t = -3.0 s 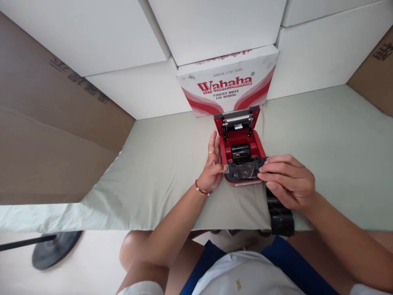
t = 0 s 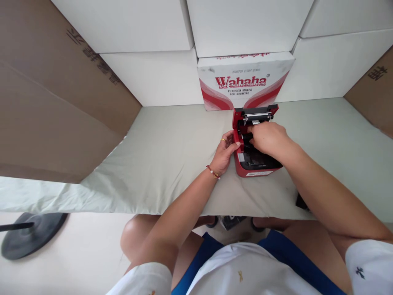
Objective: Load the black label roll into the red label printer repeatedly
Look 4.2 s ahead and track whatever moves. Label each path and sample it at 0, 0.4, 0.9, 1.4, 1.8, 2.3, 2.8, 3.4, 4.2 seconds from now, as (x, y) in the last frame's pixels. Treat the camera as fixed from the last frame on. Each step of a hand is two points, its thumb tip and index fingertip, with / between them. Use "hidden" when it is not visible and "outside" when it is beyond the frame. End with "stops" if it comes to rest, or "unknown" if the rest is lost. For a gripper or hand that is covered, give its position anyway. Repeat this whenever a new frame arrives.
black label roll with longer tail: (252, 141) (251, 145) (261, 157) (261, 157) (261, 157) (261, 157) (261, 157) (261, 157) (252, 148)
left hand: (240, 142)/(236, 131) (235, 141)/(231, 131) (257, 179)/(266, 172) (255, 172)/(265, 170) (253, 172)/(263, 169) (230, 148)/(238, 136) (242, 156)/(232, 130) (243, 152)/(230, 124) (240, 142)/(232, 130)
right hand: (252, 139)/(249, 135) (264, 148)/(255, 149) (273, 175)/(261, 166) (277, 109)/(262, 105) (277, 150)/(266, 146) (277, 150)/(266, 148) (275, 169)/(264, 166) (272, 170)/(264, 169) (248, 139)/(245, 139)

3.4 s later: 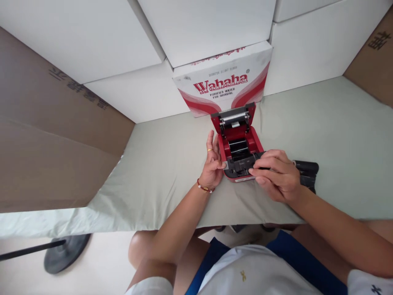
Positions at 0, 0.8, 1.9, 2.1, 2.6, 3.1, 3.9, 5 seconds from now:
black label roll with shorter tail: (307, 171) (307, 171) (307, 171) (307, 171) (303, 176) (253, 155) (234, 153) (241, 159)
black label roll with longer tail: (239, 149) (240, 151) (274, 186) stops
left hand: (227, 159)/(214, 130) (225, 148)/(219, 135) (224, 148)/(219, 135) (224, 148)/(219, 136) (221, 146)/(218, 137) (211, 160)/(213, 148) (244, 178)/(252, 168) (241, 182)/(244, 162)
right hand: (256, 178)/(248, 178) (236, 142)/(234, 142) (273, 177)/(276, 170) (300, 164)/(298, 161) (302, 167)/(302, 164) (247, 153)/(240, 145) (233, 141)/(232, 142) (263, 150)/(248, 150)

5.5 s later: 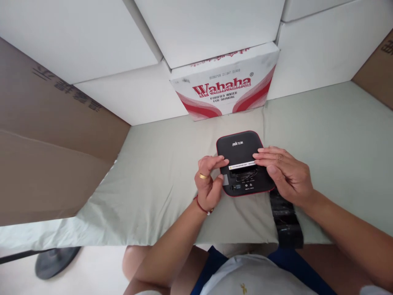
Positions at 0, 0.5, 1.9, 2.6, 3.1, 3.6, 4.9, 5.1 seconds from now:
black label roll with shorter tail: (244, 176) (244, 176) (244, 164) (273, 159) (320, 182) stops
black label roll with longer tail: (284, 211) (284, 211) (284, 211) (284, 211) (284, 211) (283, 183) (239, 164) (239, 164)
left hand: (221, 174)/(222, 157) (226, 177)/(210, 140) (225, 158)/(221, 142) (225, 158)/(222, 142) (224, 158)/(221, 143) (225, 157)/(222, 143) (245, 195)/(255, 191) (244, 194)/(255, 190)
right hand: (268, 167)/(252, 162) (272, 195)/(254, 188) (241, 153)/(238, 150) (271, 151)/(266, 142) (302, 177)/(295, 167) (276, 184)/(267, 165) (249, 119)/(251, 97) (257, 129)/(245, 124)

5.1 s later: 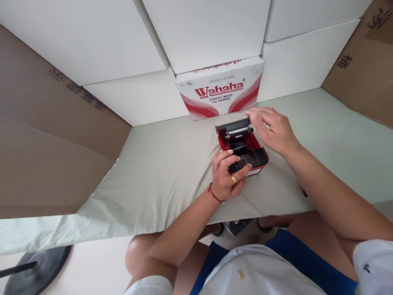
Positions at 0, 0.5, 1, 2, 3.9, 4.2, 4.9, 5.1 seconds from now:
black label roll with shorter tail: (305, 193) (305, 193) (305, 193) (305, 193) (300, 166) (282, 161) (239, 150) (243, 159)
left hand: (243, 174)/(252, 167) (243, 173)/(241, 153) (227, 159)/(228, 147) (227, 154)/(215, 129) (225, 147)/(220, 136) (220, 144)/(218, 136) (243, 173)/(247, 163) (244, 174)/(251, 164)
right hand: (250, 117)/(241, 116) (266, 147)/(252, 146) (264, 149)/(250, 147) (258, 157)/(255, 167) (303, 160)/(296, 158) unknown

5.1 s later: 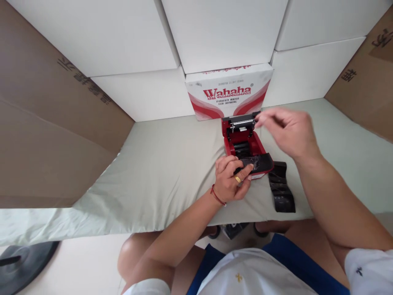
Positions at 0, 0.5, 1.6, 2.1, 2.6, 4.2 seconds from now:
black label roll with shorter tail: (242, 150) (242, 150) (242, 150) (242, 150) (245, 153) (302, 167)
left hand: (248, 177)/(256, 167) (248, 177)/(256, 169) (232, 162)/(224, 143) (235, 161)/(221, 135) (223, 150)/(220, 144) (215, 146)/(212, 142)
right hand: (254, 120)/(249, 122) (268, 145)/(254, 143) (268, 170)/(253, 162) (270, 172)/(258, 168) (249, 147)/(246, 149) unknown

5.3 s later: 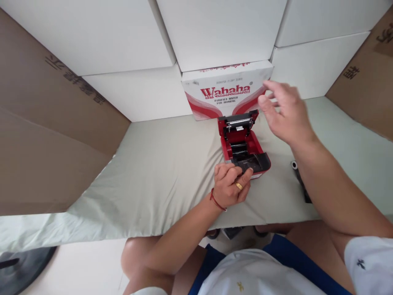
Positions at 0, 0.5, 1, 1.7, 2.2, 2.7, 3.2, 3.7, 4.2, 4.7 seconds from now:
black label roll with shorter tail: (298, 170) (298, 170) (298, 170) (298, 170) (298, 170) (298, 170) (298, 170) (304, 170) (309, 165) (241, 149)
black label roll with longer tail: (239, 149) (239, 149) (239, 149) (239, 149) (239, 149) (263, 148) (291, 146) (281, 179) stops
left hand: (248, 179)/(258, 170) (245, 179)/(254, 172) (224, 164)/(229, 149) (229, 163)/(219, 136) (226, 154)/(218, 136) (223, 148)/(222, 143) (224, 148)/(223, 143) (219, 160)/(224, 164) (222, 187)/(225, 180) (248, 184)/(260, 167)
right hand: (259, 100)/(255, 95) (268, 153)/(251, 150) (268, 156)/(254, 149) (269, 172)/(257, 169) (257, 153)/(256, 162) unknown

